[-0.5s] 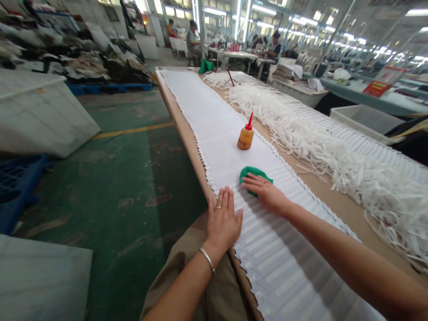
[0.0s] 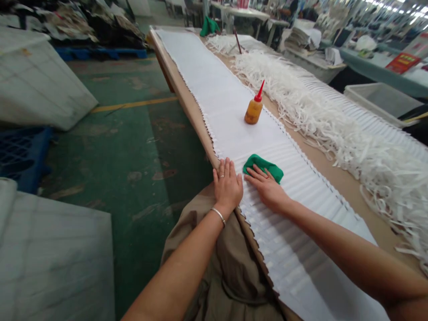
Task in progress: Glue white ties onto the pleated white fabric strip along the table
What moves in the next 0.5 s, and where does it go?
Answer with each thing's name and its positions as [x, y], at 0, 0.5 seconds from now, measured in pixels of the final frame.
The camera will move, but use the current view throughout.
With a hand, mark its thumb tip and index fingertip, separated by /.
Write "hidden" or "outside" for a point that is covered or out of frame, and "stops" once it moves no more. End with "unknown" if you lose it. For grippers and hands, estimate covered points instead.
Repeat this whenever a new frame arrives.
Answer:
green cloth: [263, 169] [275, 204]
right hand: [265, 177]/[250, 165] [276, 231]/[260, 209]

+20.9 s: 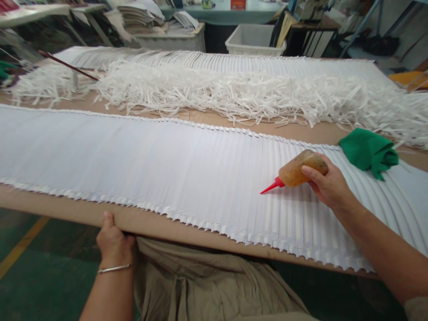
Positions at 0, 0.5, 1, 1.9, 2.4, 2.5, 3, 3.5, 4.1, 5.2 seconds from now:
glue bottle with red nozzle: [300, 169] [299, 198] [296, 167] [292, 126] [292, 139] [292, 142] [292, 167] [289, 194] [307, 140] [284, 129]
right hand: [303, 168]/[308, 156] [301, 204]/[304, 177] unknown

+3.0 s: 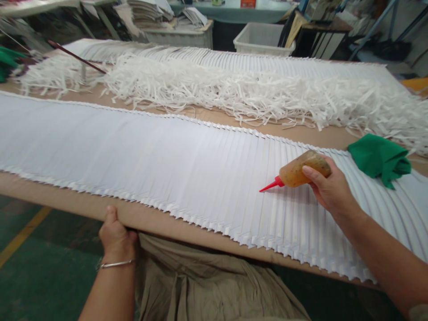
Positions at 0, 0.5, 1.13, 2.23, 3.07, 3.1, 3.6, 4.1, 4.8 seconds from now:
glue bottle with red nozzle: [301, 170] [297, 199] [318, 144] [293, 131] [290, 171] [290, 173] [286, 204] [286, 162] [286, 122]
right hand: [304, 168]/[311, 157] [297, 205]/[302, 178] [316, 150]/[340, 130] [295, 125]/[302, 122] [292, 170]/[300, 158] [292, 172]/[299, 160] [285, 211]/[291, 181] unknown

